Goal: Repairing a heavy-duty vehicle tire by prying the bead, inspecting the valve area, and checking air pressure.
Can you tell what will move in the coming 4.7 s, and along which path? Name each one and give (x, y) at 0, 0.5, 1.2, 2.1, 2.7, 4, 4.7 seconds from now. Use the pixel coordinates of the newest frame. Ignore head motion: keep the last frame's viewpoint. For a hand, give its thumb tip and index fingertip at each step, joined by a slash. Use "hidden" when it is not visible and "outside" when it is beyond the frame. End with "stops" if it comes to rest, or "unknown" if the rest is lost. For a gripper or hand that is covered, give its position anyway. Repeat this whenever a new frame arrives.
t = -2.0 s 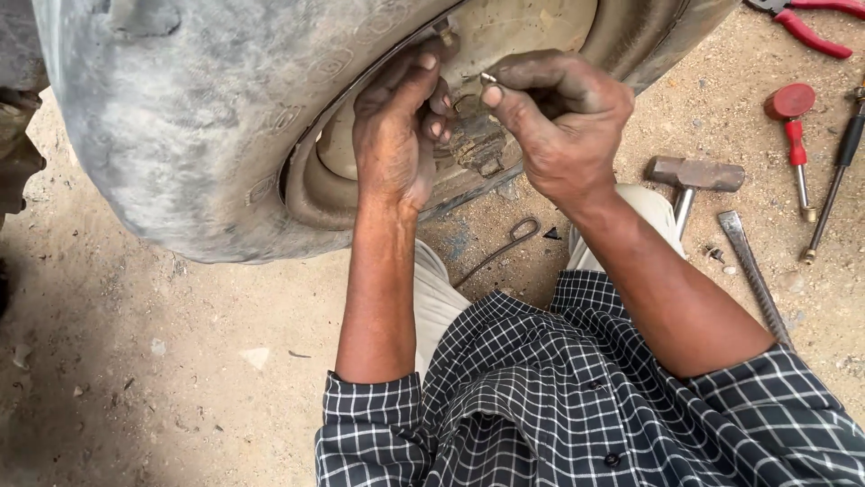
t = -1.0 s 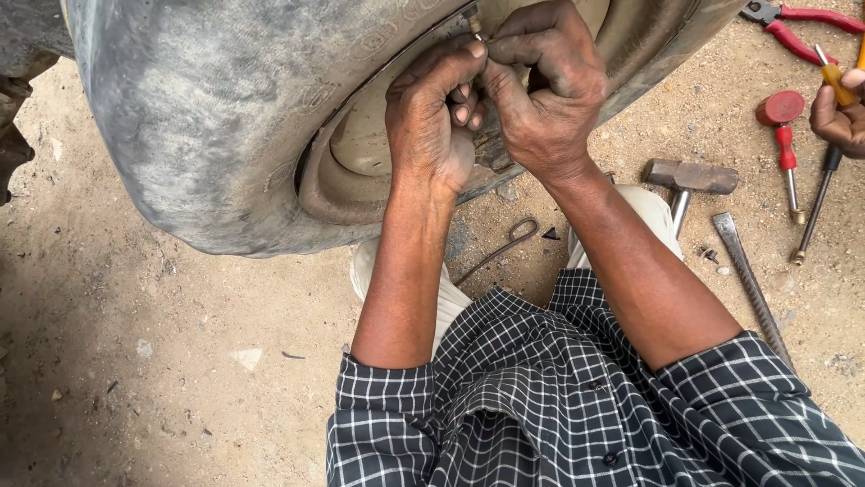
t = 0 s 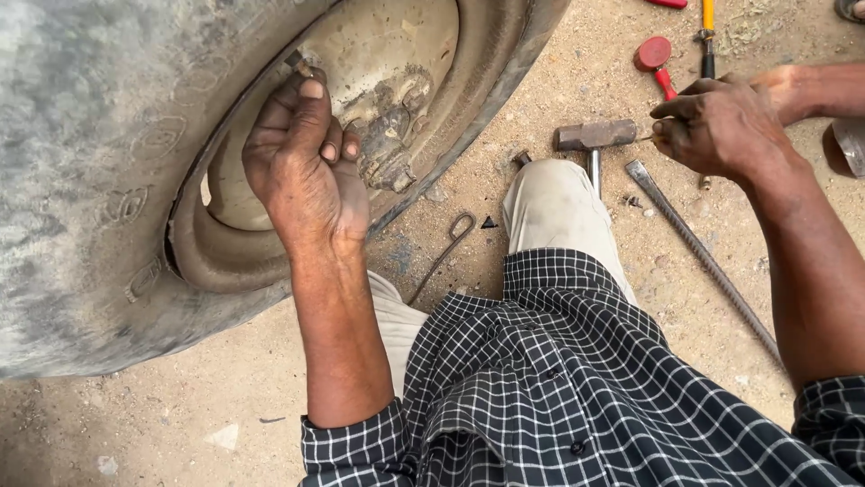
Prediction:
yellow-handled valve core screwdriver: (658, 137) (491, 157) (311, 156) (316, 138) (329, 147) (384, 150) (327, 139)
left hand: (313, 93)/(315, 91) (300, 95)/(303, 86) (291, 96)/(299, 82) (279, 92)/(294, 80) (301, 79)/(308, 69) (286, 64)/(288, 65) (289, 51)/(286, 40)
right hand: (680, 151)/(677, 137) (511, 142)/(502, 125) (359, 137)/(359, 109) (352, 124)/(357, 85) (362, 121)/(359, 96) (338, 134)/(352, 109) (334, 117)/(346, 98)

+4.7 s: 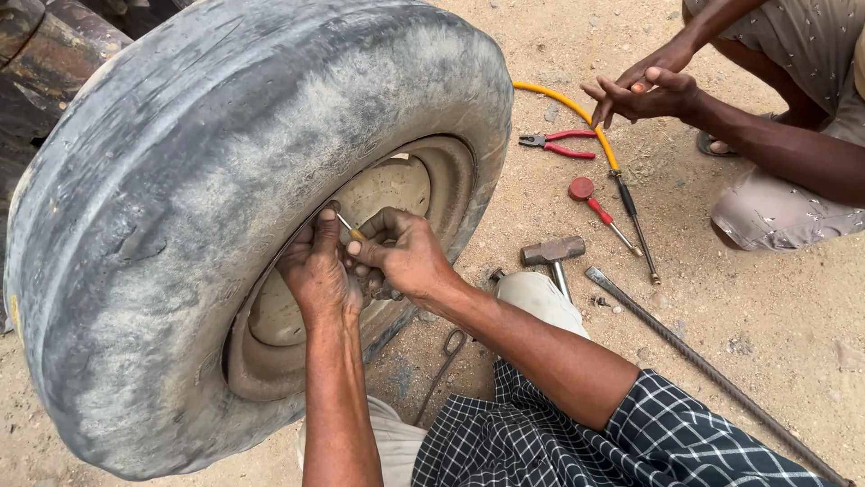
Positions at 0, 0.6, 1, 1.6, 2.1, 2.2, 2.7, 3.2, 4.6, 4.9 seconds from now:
yellow-handled valve core screwdriver: (355, 234) (368, 229) (363, 229) (367, 233) (359, 229) (359, 231) hidden hidden (639, 261) (639, 261)
red-handled pliers: (557, 142) (557, 142) (557, 142) (557, 142) (557, 142) (557, 142) (557, 142) (557, 142) hidden (596, 121)
left hand: (328, 212)/(326, 206) (338, 220)/(341, 216) (336, 220)/(338, 215) (338, 221)/(337, 216) (332, 223)/(336, 222) (334, 223)/(340, 220) (345, 218)/(353, 220) (341, 209)/(348, 206) unknown
right hand: (353, 247)/(361, 236) (360, 231)/(358, 234) (362, 229)/(358, 236) (363, 231)/(360, 234) (354, 232)/(351, 240) (357, 229)/(353, 241) (364, 219)/(363, 246) (363, 220)/(361, 248) (618, 178)/(616, 178) (608, 155)/(611, 151)

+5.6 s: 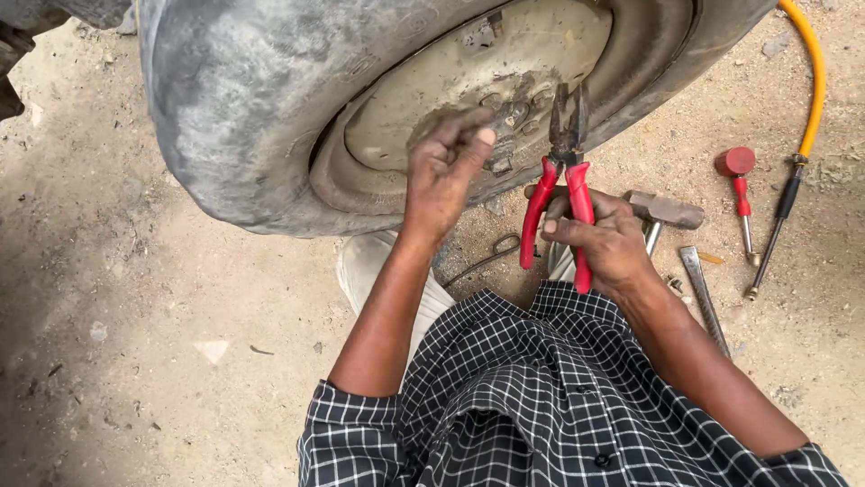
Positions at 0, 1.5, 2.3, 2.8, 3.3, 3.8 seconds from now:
red-handled pliers: (564, 183) (422, 207) (409, 148) (396, 125) (413, 102) (404, 105)
left hand: (494, 138)/(493, 118) (445, 322)/(442, 222) (409, 255)/(415, 169) (401, 224)/(400, 146) (399, 203)/(401, 138) (390, 202)/(377, 122)
right hand: (548, 231)/(550, 220) (456, 190)/(470, 176) (497, 41)/(486, 52) (478, 38)/(472, 68) (483, 41)/(476, 59) (472, 48)/(469, 68)

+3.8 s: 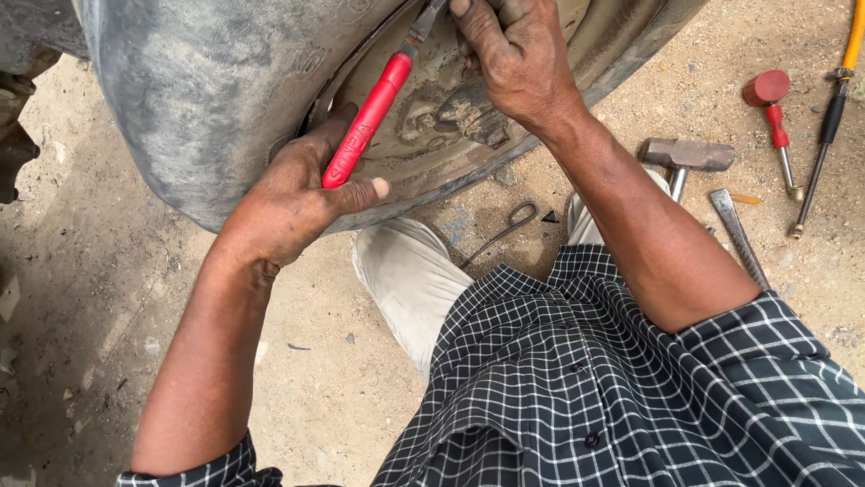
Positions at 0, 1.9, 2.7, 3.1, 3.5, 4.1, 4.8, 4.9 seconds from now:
red-handled pliers: (388, 81) hidden (385, 123) (383, 118) (384, 114) (392, 119) (395, 129) (398, 127)
air inflator wand with yellow hose: hidden outside (661, 201) (672, 188) (633, 155) (541, 208) (531, 210) (532, 215)
right hand: (456, 2)/(454, 27) (851, 254)/(859, 247) (668, 241)/(637, 211) (668, 201)/(658, 178) (628, 173)/(625, 164) (526, 219)/(539, 221) (529, 216)/(518, 229) (529, 217)/(520, 231)

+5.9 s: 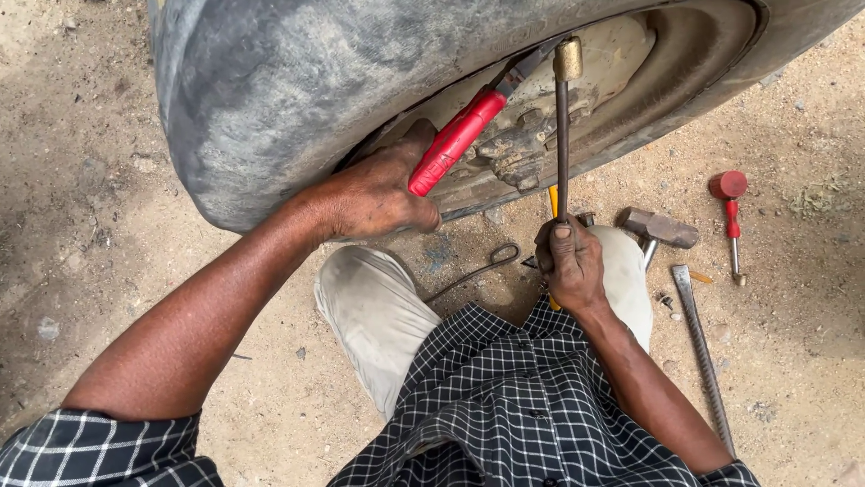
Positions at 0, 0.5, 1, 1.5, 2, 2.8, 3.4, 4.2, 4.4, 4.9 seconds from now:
red-handled pliers: (482, 111) (483, 107) (487, 104) (495, 96) (481, 111) (480, 110) stops
air inflator wand with yellow hose: (562, 226) (568, 221) (575, 219) (579, 215) (577, 224) (573, 220) (573, 221) (582, 220) (575, 222) (583, 213)
left hand: (433, 226)/(433, 151) (436, 229)/(432, 163) (437, 222)/(438, 139) (436, 223)/(440, 144) (436, 227)/(444, 165) (436, 226)/(443, 165) (435, 228)/(440, 154) (437, 214)/(455, 145) (441, 210)/(447, 152) (430, 219)/(437, 170)
right hand: (562, 228)/(541, 245) (569, 226)/(546, 243) (571, 223)/(551, 237) (570, 222)/(556, 237) (569, 224)/(560, 238) (565, 224)/(556, 240) (563, 224)/(555, 239) (573, 218)/(567, 237) (566, 222)/(563, 240) (573, 215)/(566, 230)

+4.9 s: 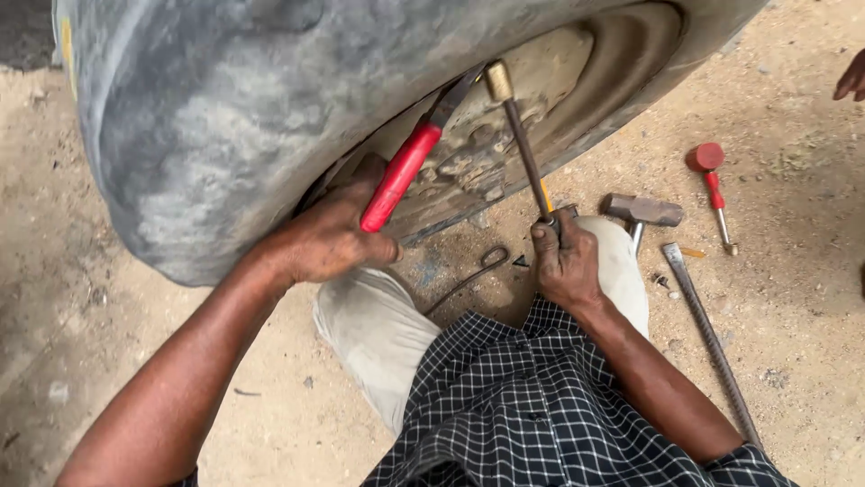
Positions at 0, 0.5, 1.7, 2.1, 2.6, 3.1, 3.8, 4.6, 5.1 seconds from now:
red-handled pliers: (420, 142) (420, 127) (422, 132) (425, 122) (421, 137) (409, 134) (413, 133) (410, 140) (412, 129)
air inflator wand with yellow hose: (549, 223) (547, 216) (532, 214) (535, 212) (553, 207) (585, 173) (534, 212) (539, 233) (536, 227)
left hand: (392, 258)/(395, 206) (384, 252)/(381, 177) (388, 258)/(382, 174) (384, 256)/(398, 177) (388, 258)/(395, 157) (388, 254)/(386, 160) (388, 244)/(385, 187) (385, 250)/(382, 211) (386, 246)/(384, 195)
right hand: (539, 227)/(536, 240) (533, 222)/(537, 231) (524, 219)/(517, 232) (525, 217)/(515, 227) (540, 210)/(536, 218) (566, 178)/(579, 190) (520, 217)/(522, 228) (533, 232)/(526, 253) (527, 230)/(521, 248)

